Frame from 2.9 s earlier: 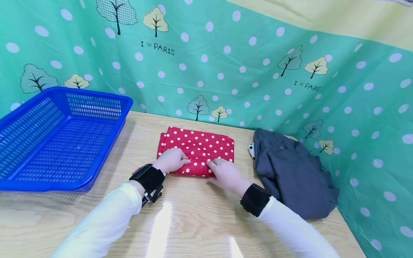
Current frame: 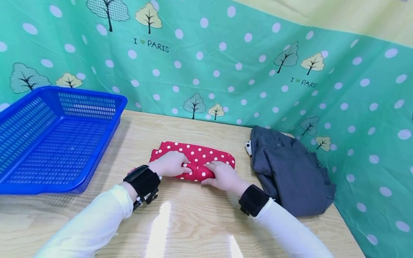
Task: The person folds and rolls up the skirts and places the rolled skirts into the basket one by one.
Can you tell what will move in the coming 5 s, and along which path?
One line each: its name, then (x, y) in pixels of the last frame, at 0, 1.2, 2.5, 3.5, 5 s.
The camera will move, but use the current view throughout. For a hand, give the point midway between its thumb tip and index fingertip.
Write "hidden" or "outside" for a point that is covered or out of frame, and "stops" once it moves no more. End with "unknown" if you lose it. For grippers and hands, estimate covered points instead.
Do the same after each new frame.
right hand: (200, 177) (198, 172) (200, 166) (199, 175) (200, 173)

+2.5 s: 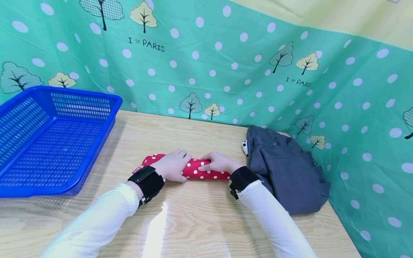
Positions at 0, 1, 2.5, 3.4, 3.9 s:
red polka-dot skirt: (192, 168) (192, 168) (192, 167) (192, 162) (194, 159)
left hand: (187, 172) (184, 171) (184, 171) (190, 163) (195, 164)

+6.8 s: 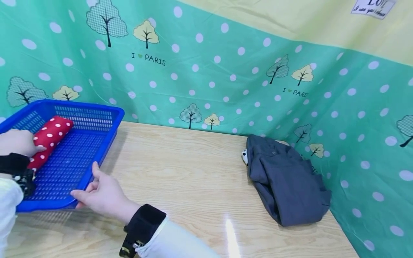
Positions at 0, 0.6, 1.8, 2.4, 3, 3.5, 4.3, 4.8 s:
red polka-dot skirt: hidden (36, 152) (29, 157) stops
gray pleated skirt: (286, 181) (286, 181) (286, 181) (279, 179) (256, 171) (233, 176) (209, 166) (207, 161)
right hand: (78, 177) (108, 170) (282, 160) (282, 155) (239, 146) (224, 153) (215, 158) (196, 176)

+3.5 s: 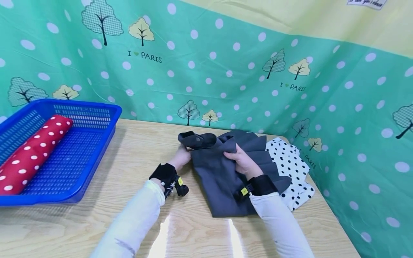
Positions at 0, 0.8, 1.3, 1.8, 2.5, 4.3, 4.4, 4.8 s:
gray pleated skirt: (229, 171) (205, 161) (202, 157) (192, 146) (185, 152) (183, 154) (182, 163) (182, 173)
left hand: (191, 146) (164, 137) (165, 162) (149, 141) (152, 160) (128, 128) (127, 133) (135, 158)
right hand: (220, 149) (211, 153) (193, 171) unknown

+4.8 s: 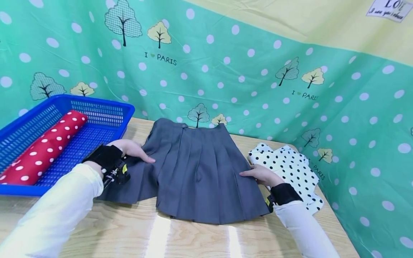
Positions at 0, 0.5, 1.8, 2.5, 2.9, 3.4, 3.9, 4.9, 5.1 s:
gray pleated skirt: (194, 174) (199, 172) (194, 165) (196, 179) stops
left hand: (146, 156) (169, 152) (147, 152) (147, 157) (139, 175) (152, 174) (146, 167) (139, 167) (146, 169)
right hand: (240, 172) (225, 171) (248, 172) (243, 171) (242, 184) (236, 163) (235, 163) stops

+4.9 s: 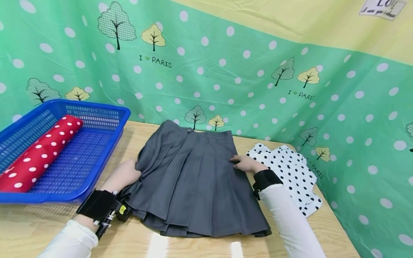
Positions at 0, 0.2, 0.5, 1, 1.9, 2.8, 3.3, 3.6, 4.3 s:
gray pleated skirt: (194, 182) (194, 182) (195, 183) (201, 187) (194, 184) (184, 179) (183, 181) hidden hidden
left hand: (136, 171) (143, 172) (147, 166) (189, 175) (143, 172) (194, 178) (200, 197) unknown
right hand: (230, 164) (229, 164) (227, 158) (200, 132) (195, 129) (218, 139) (215, 152) stops

